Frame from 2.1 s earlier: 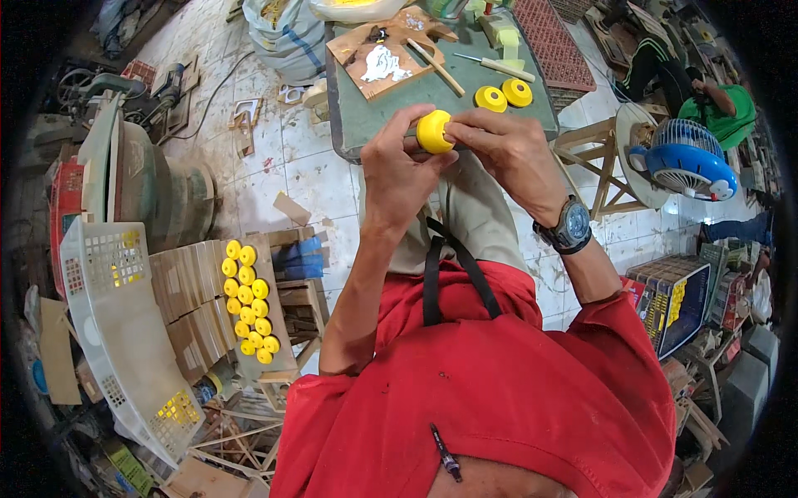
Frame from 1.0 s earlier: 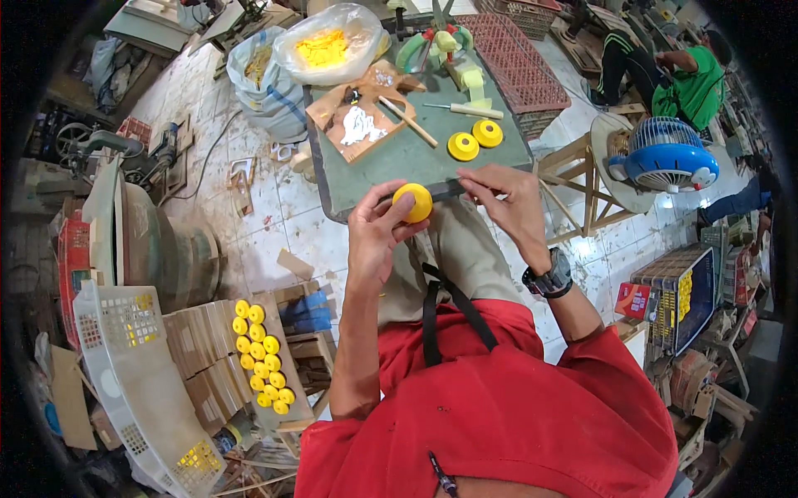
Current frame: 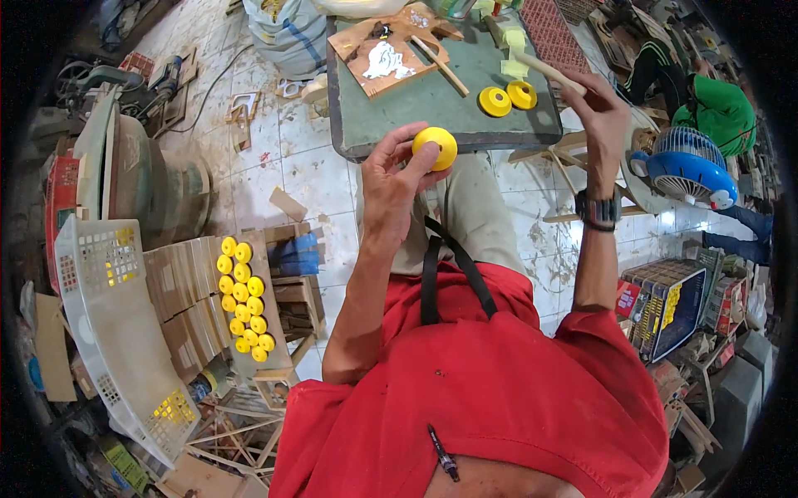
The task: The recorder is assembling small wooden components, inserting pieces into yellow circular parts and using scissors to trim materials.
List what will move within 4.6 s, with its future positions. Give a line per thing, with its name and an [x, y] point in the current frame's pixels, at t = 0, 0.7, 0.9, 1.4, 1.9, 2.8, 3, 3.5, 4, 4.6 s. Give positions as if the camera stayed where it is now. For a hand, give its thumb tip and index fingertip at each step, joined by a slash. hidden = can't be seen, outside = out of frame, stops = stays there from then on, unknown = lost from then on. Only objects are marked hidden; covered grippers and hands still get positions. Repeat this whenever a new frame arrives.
yellow wooden wheel: [434, 148] [439, 148] [441, 146] [441, 149] [439, 147] [440, 150] [444, 155] stops
wooden-handled awl: [544, 70] [556, 146] [549, 179] [517, 180] [513, 189] [500, 183] [506, 174] [521, 186] [510, 187] [513, 185]
left hand: [427, 145]/[427, 127] [434, 156]/[423, 130] [439, 160]/[421, 129] [446, 165]/[420, 131] [447, 163]/[418, 132] [448, 166]/[419, 138] [452, 169]/[426, 136] [442, 167]/[434, 137] stops
right hand: [562, 88]/[566, 72] [556, 153]/[592, 116] [536, 181]/[567, 156] [494, 182]/[519, 165] [485, 193]/[512, 176] [476, 188]/[495, 170] [482, 186]/[498, 159] [493, 195]/[514, 165] [479, 198]/[504, 168] [477, 194]/[508, 163]

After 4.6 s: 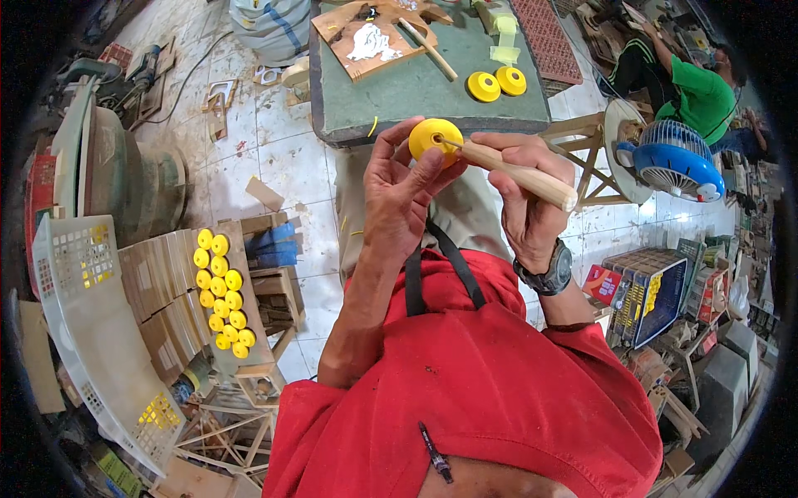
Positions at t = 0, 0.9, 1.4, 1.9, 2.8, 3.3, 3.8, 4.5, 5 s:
wooden-handled awl: [511, 171] [518, 170] [509, 176] [513, 145] [512, 159] [506, 154] [502, 155] [493, 168] [500, 170]
left hand: [434, 153]/[420, 121] [447, 162]/[427, 117] [441, 160]/[419, 115] [440, 164]/[423, 118] unknown
right hand: [471, 180]/[505, 148] [476, 174]/[501, 147] [471, 180]/[497, 151] [481, 154]/[487, 139] [476, 168]/[486, 153] [471, 162]/[479, 144] [469, 163]/[476, 147] [461, 174]/[474, 150] [468, 178]/[484, 149]

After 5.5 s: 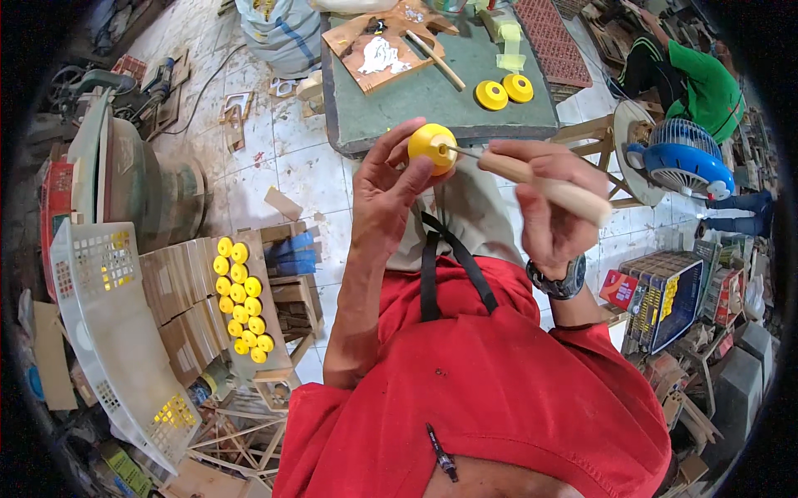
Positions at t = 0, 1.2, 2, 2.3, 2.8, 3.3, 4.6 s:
yellow wooden wheel: [433, 148] [240, 325] hidden hidden hidden hidden hidden
wooden-handled awl: [530, 178] [514, 150] [510, 167] [471, 190] [443, 205] [449, 196] [421, 89]
left hand: [429, 161]/[413, 116] [247, 316]/[231, 332] [236, 292]/[214, 303] [344, 212]/[346, 195] [376, 167]/[385, 165] [424, 167]/[424, 166] [376, 193]/[377, 199]
right hand: [510, 184]/[537, 160] [511, 152]/[511, 139] [501, 173]/[505, 156] [461, 200]/[456, 183] [461, 215]/[461, 193] [471, 199]/[449, 190] [447, 114]/[440, 95]

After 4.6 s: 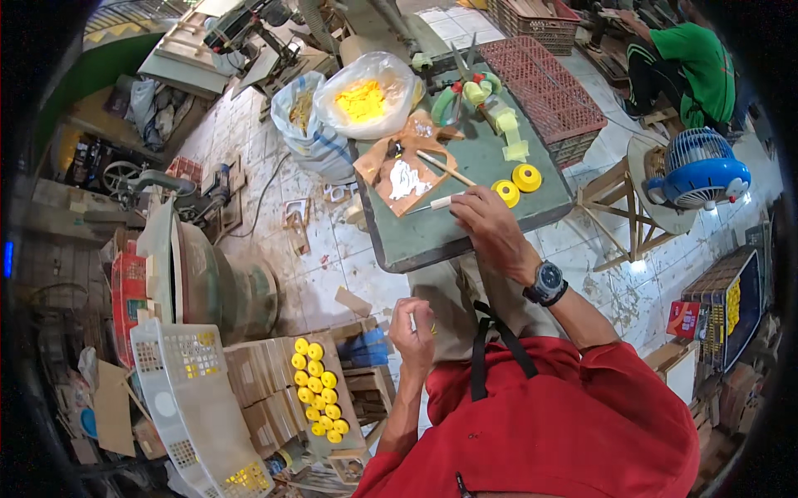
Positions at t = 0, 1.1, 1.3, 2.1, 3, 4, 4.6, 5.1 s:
small yellow strip: hidden hidden hidden hidden [388, 159] [442, 254] [415, 260] [429, 258]
left hand: [421, 302]/[423, 307] [345, 108]/[348, 106] [342, 106]/[344, 106] [342, 109]/[342, 107] [381, 164]/[381, 161] [440, 264]/[439, 251] [383, 263]/[411, 248] [422, 266]/[423, 254]
right hand: [467, 223]/[457, 209] [513, 297]/[508, 285] [513, 297]/[508, 285] [510, 292]/[507, 285] [505, 288]/[503, 282] [452, 249]/[449, 229] [487, 147]/[486, 127] [443, 258]/[445, 223]

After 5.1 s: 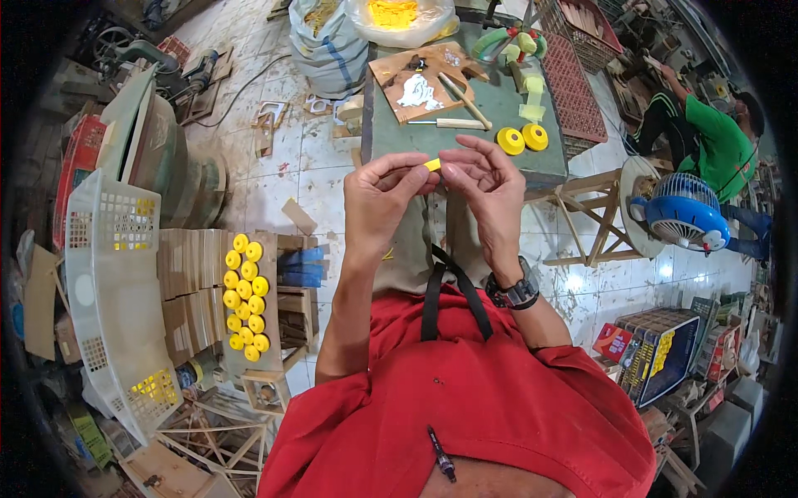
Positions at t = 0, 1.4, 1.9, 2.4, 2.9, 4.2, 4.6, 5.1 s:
small yellow strip: [433, 164] [446, 174] [446, 175] [445, 175] [454, 182] [539, 168] [550, 172] [507, 173]
yellow wooden wheel: [510, 141] [510, 141] [510, 141] [510, 141] [510, 141] [510, 141] [515, 143] [495, 175]
left hand: [423, 169]/[427, 158] [440, 178]/[442, 168] [439, 179]/[435, 163] [435, 177]/[435, 163] [443, 179]/[439, 169] [517, 162]/[520, 127] [516, 158]/[518, 130] [508, 197]/[494, 148]
right hand: [448, 167]/[459, 137] [451, 177]/[468, 133] [459, 184]/[479, 147] [460, 193]/[475, 160] [470, 185]/[515, 150] [543, 172]/[538, 167] [553, 175]/[546, 171] [516, 177]/[520, 166]

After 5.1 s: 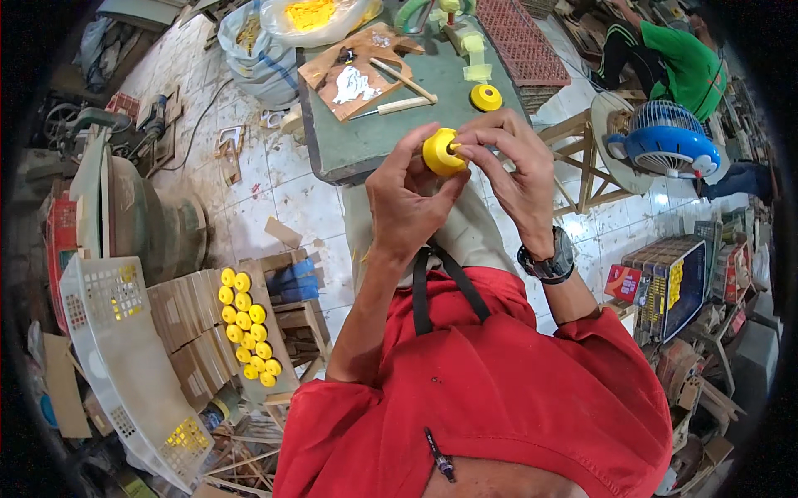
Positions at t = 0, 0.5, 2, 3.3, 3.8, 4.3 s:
wooden-handled awl: [397, 106] [397, 106] [397, 106] [486, 111] [476, 197] [449, 197]
yellow wooden wheel: [444, 152] [439, 156] [416, 174] [390, 170] stops
left hand: [465, 171]/[436, 124] [455, 177]/[432, 129] [418, 168]/[409, 153] [392, 173]/[376, 151] [402, 179]/[374, 148] [402, 181]/[369, 150]
right hand: [466, 149]/[466, 136] [462, 160]/[457, 146] [438, 106]/[437, 85] [483, 113]/[494, 91] [478, 206]/[488, 177] [432, 201]/[442, 178]

